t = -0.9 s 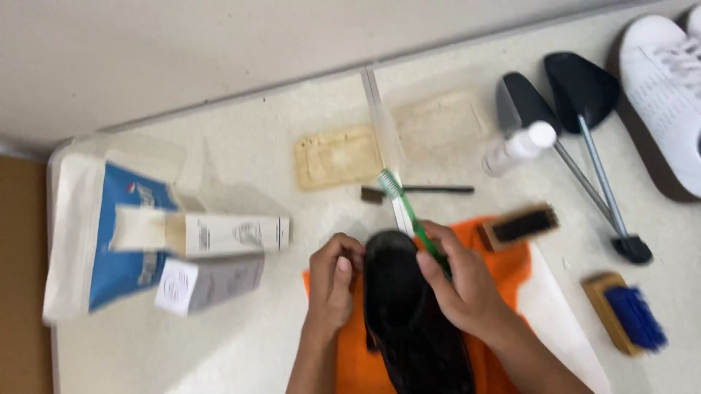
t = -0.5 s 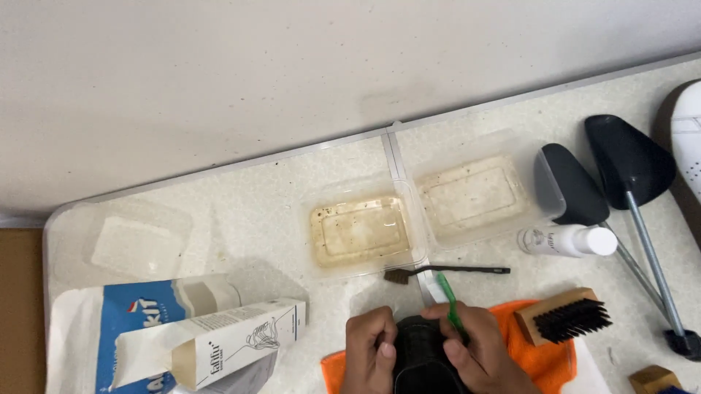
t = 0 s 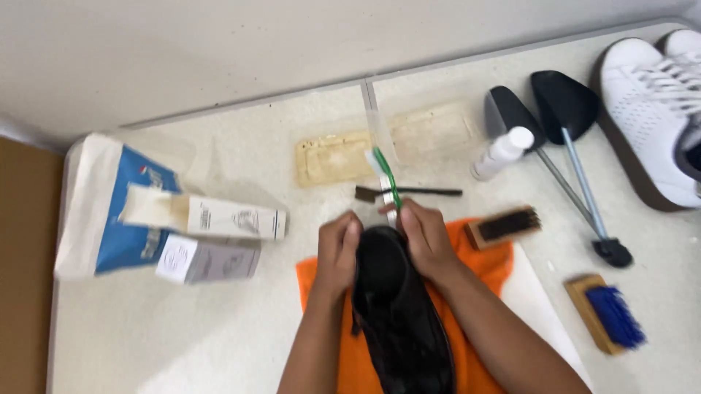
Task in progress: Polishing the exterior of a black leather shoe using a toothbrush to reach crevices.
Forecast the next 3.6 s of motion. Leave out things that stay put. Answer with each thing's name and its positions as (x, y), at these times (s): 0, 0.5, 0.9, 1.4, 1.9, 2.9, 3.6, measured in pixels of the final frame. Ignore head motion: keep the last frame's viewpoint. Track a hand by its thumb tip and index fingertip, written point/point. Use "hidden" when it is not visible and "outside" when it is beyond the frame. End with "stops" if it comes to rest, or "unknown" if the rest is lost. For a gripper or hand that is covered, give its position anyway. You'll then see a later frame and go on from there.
green toothbrush: (392, 188) (389, 147) (390, 152) (388, 141) (389, 139) (394, 145) (474, 239)
left hand: (352, 218)/(356, 244) (347, 179)/(352, 207) (350, 182)/(355, 208) (344, 180)/(349, 202) (345, 181)/(342, 210) (348, 180)/(349, 202) (369, 270)/(361, 245)
right hand: (410, 208)/(382, 214) (397, 166)/(378, 174) (398, 169)/(382, 178) (398, 168)/(379, 172) (395, 164)/(380, 165) (403, 179)/(395, 157) (506, 247)/(510, 231)

